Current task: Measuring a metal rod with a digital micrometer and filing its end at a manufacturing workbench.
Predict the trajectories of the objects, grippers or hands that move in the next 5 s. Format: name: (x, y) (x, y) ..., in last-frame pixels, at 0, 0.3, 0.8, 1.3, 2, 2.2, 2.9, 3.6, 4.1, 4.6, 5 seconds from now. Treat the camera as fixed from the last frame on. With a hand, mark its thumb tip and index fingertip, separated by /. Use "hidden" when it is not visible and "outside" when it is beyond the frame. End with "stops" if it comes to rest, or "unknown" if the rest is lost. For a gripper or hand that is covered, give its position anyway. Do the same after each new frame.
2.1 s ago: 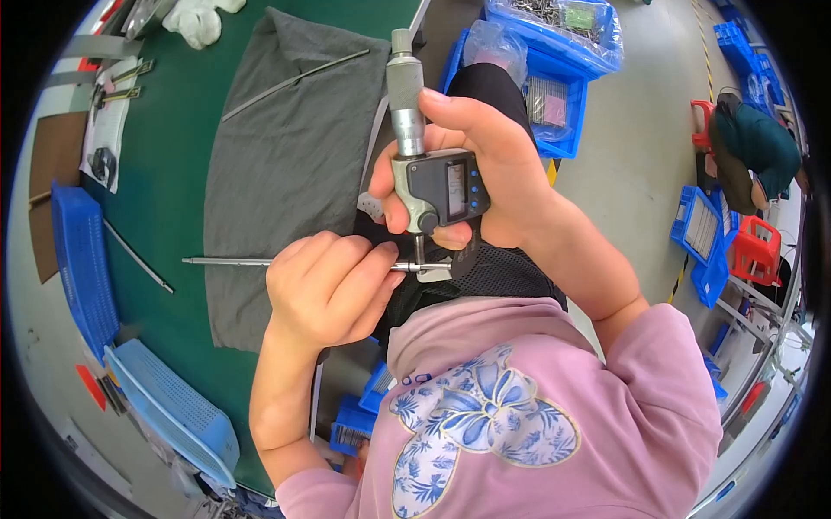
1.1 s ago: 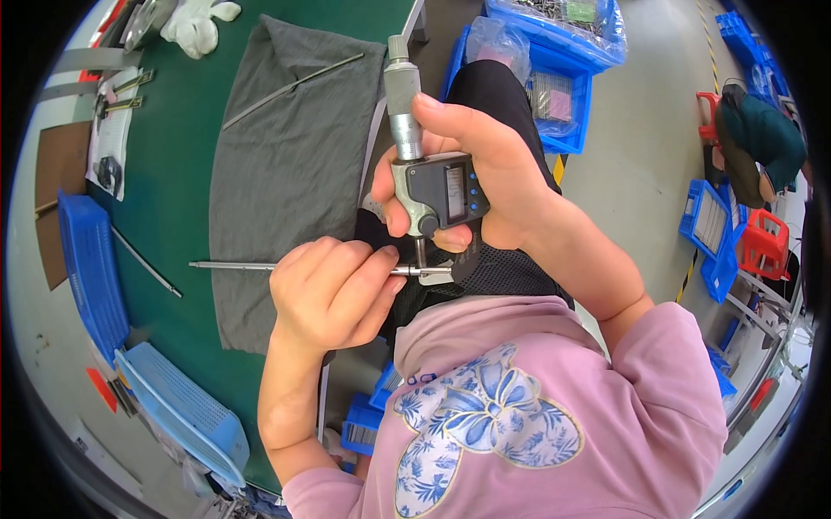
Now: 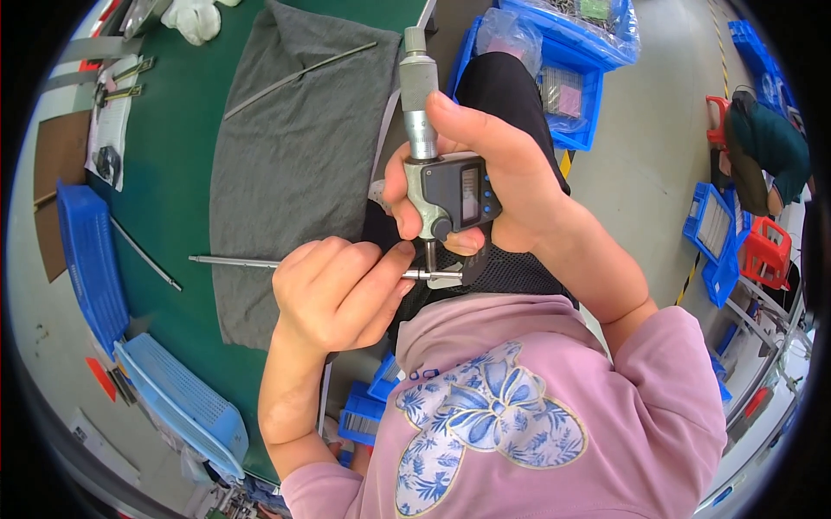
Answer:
digital micrometer: (438, 179) (432, 182) (438, 179) (436, 179) (435, 180) (440, 179) (437, 181) (439, 181) (464, 162) (402, 188) (421, 212)
shiny metal rod with collar: (327, 267) (326, 269) (325, 270) (325, 269) (326, 267) (325, 268) (327, 269) (327, 270) (313, 272) (180, 301) (191, 301)
left hand: (399, 278)/(404, 248) (395, 278)/(400, 249) (397, 277)/(402, 248) (399, 276)/(404, 248) (397, 275)/(400, 248) (398, 275)/(403, 246) (397, 277)/(402, 247) (400, 278)/(405, 250) (383, 274)/(387, 244) (51, 354)/(42, 339) (69, 310)/(61, 281)
right hand: (434, 85)/(382, 197) (432, 83)/(380, 200) (443, 90)/(390, 187) (440, 89)/(389, 194) (431, 83)/(380, 199) (441, 92)/(392, 194) (438, 84)/(381, 197) (439, 83)/(384, 193) (481, 67)/(406, 167) (370, 247)/(359, 207) (379, 277)/(371, 236)

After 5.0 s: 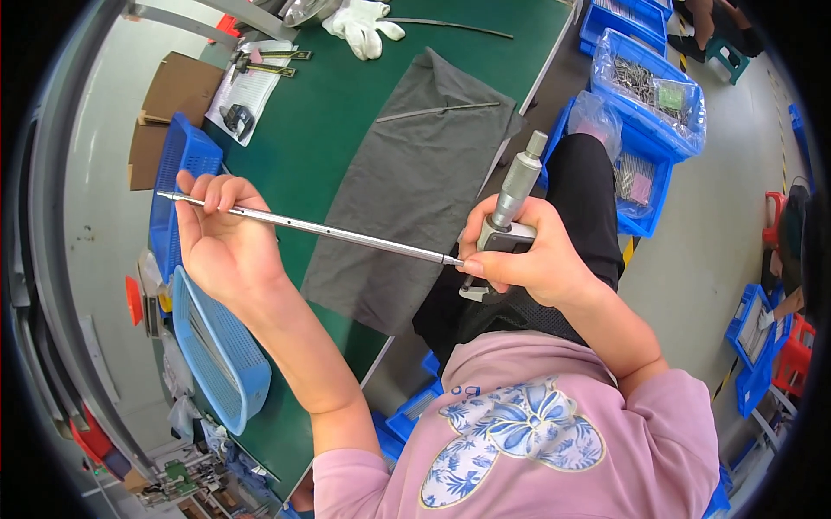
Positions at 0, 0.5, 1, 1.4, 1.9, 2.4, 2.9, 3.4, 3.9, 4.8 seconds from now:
digital micrometer: (506, 226) (538, 210) (542, 213) (540, 210) (541, 209) (543, 211) (537, 211) stops
shiny metal rod with collar: (316, 228) (375, 222) (389, 246) stops
left hand: (182, 194)/(191, 167) (410, 239)/(410, 226) (434, 270)/(427, 251) (439, 268)/(432, 250) (437, 266)/(429, 249) (440, 269)/(433, 250) (428, 268)/(419, 250) stops
right hand: (464, 264)/(466, 235) (515, 218)/(496, 228) (565, 145)/(504, 204) (577, 140)/(496, 210) (577, 140)/(497, 206) (583, 133)/(500, 213) (571, 134)/(482, 210) (563, 144)/(493, 205) (560, 140)/(482, 213) (556, 143)/(485, 209)

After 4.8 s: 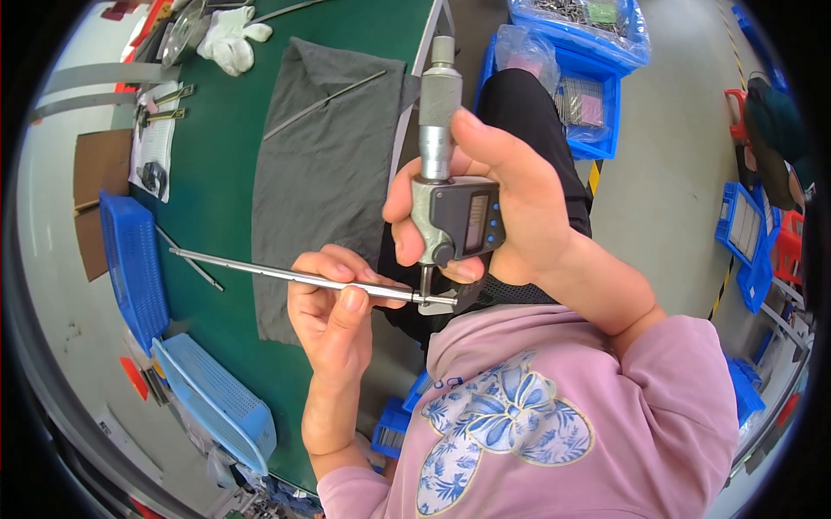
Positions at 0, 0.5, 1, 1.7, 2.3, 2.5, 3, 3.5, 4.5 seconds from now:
digital micrometer: (445, 200) (452, 197) (445, 203) (384, 22) (255, 42) (248, 40) (219, 66) stops
shiny metal rod with collar: (313, 280) (314, 282) (317, 283) (287, 248) (307, 198) (301, 200) (300, 252) (330, 229) (340, 229)
thin flat metal file: (323, 101) (323, 101) (323, 101) (323, 101) (323, 101) (323, 101) (323, 101) (323, 101) (397, 9)
left hand: (356, 291)/(345, 273) (353, 294)/(340, 273) (355, 295)/(345, 276) (358, 254)/(347, 238) (409, 208)/(395, 195) (402, 210)/(387, 198) (360, 235)/(351, 220) (376, 199)/(364, 186) (411, 170)/(403, 165)
right hand: (460, 100)/(392, 211) (469, 98)/(387, 200) (456, 106)/(391, 213) outside/(347, 20) (225, 48)/(255, 26) (225, 40)/(246, 20) (433, 187)/(450, 223) (434, 131)/(448, 143) (472, 59)/(471, 54)

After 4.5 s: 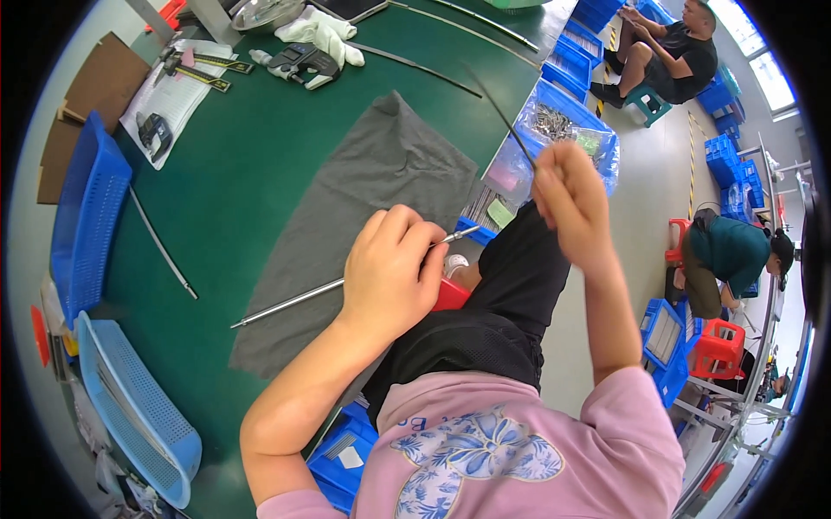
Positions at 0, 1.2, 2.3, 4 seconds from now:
shiny metal rod with collar: (356, 278) (369, 272) stops
thin flat metal file: (508, 126) (454, 235) (453, 223) (454, 224)
right hand: (522, 180)/(521, 175) (471, 285)/(460, 278) (474, 281)/(462, 251) (478, 283)/(464, 251)

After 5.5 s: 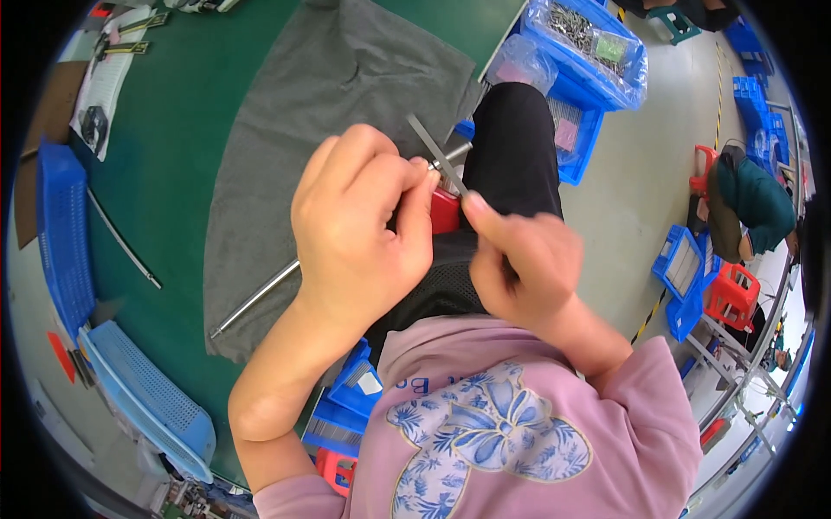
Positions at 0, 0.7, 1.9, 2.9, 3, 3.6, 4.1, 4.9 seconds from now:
thin flat metal file: (448, 169) (426, 136) (432, 131) (455, 176) (458, 180) (451, 175) (422, 132) (452, 179)
right hand: (484, 225)/(464, 190) (474, 209)/(454, 179) (472, 205)/(451, 170) (487, 233)/(471, 204) (485, 228)/(468, 197) (484, 226)/(466, 196) (470, 208)/(452, 176) (484, 229)/(465, 196)

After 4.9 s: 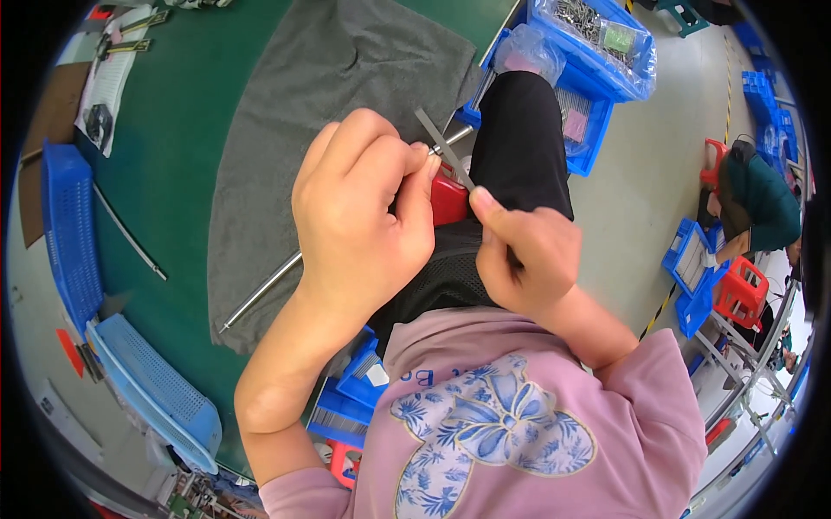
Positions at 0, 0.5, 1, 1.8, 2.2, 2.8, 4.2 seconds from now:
thin flat metal file: (457, 165) (420, 111) (448, 157) (443, 137) (453, 145) (449, 147) (507, 177)
right hand: (491, 216)/(470, 183) (468, 185)/(449, 154) (470, 207)/(453, 176) (469, 192)/(456, 167) (479, 191)/(462, 170) (488, 204)/(469, 173) (519, 226)/(518, 201)

